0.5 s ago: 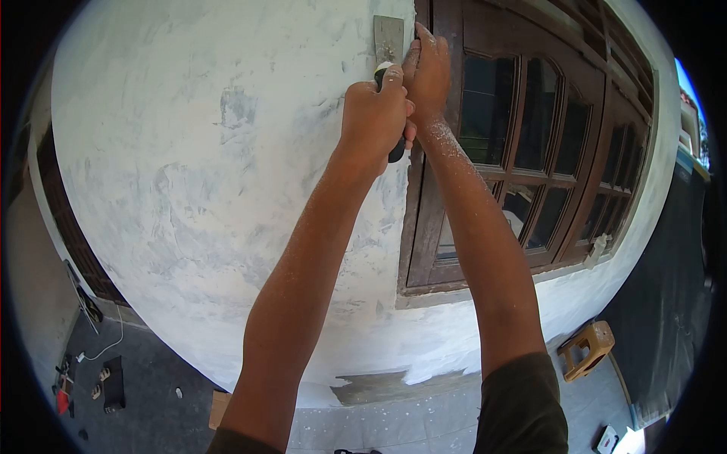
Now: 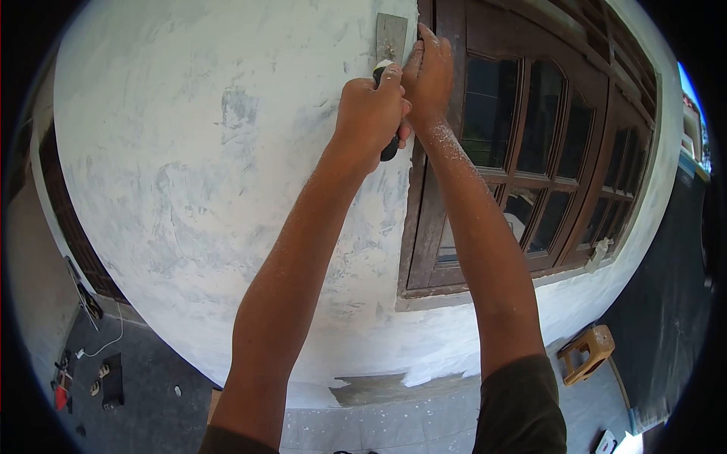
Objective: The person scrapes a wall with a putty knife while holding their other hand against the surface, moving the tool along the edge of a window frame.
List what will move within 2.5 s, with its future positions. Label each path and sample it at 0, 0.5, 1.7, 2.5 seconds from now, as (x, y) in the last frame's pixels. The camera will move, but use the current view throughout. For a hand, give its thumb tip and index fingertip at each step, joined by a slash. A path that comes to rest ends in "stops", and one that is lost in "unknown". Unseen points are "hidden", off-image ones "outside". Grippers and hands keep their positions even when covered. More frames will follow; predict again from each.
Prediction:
putty knife with black handle: (389, 68) (357, 48) (313, 19) (325, 7)
left hand: (399, 67)/(401, 95) (373, 40)/(358, 75) (332, 15)/(286, 37) (337, 3)/(307, 33)

